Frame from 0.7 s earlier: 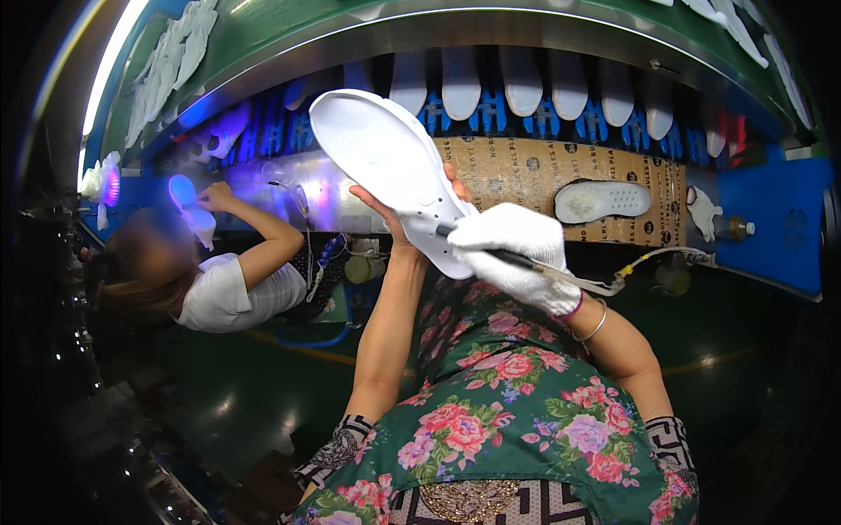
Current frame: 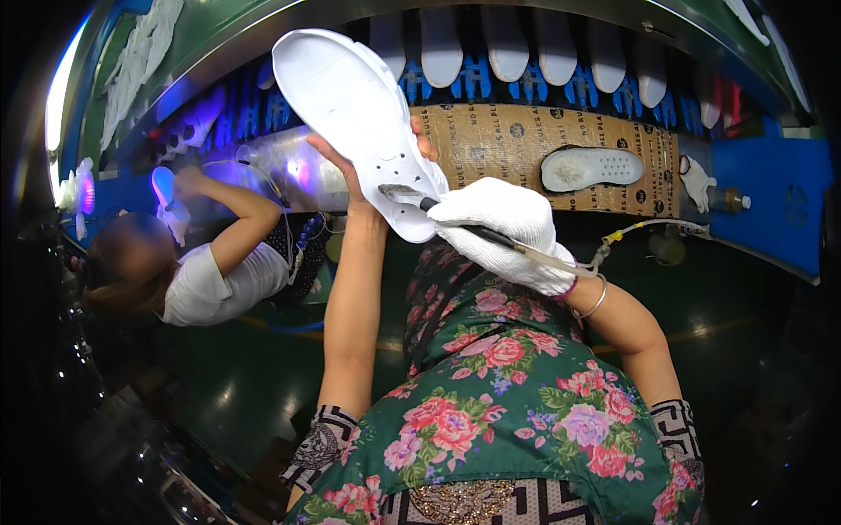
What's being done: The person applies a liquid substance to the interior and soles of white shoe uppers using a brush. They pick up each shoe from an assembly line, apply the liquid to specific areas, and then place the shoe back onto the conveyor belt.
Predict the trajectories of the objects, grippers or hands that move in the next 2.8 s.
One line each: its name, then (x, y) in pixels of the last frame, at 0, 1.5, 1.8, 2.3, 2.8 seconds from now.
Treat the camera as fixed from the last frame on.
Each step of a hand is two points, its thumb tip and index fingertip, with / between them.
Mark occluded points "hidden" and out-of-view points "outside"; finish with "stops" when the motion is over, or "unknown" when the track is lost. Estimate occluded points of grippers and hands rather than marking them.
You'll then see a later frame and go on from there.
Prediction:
white shoe sole: (361, 129) (420, 142) (435, 169) (419, 182) (440, 167)
black glue brush with feed tube: (480, 231) (464, 208) (501, 152) (488, 214) (475, 156)
left hand: (297, 148)/(406, 109) (377, 100)/(426, 109) (417, 163)/(445, 151) (363, 210)/(426, 170) (386, 196)/(449, 155)
right hand: (449, 236)/(438, 221) (448, 214)/(440, 206) (468, 156)/(463, 144) (455, 215)/(446, 194) (460, 164)/(439, 124)

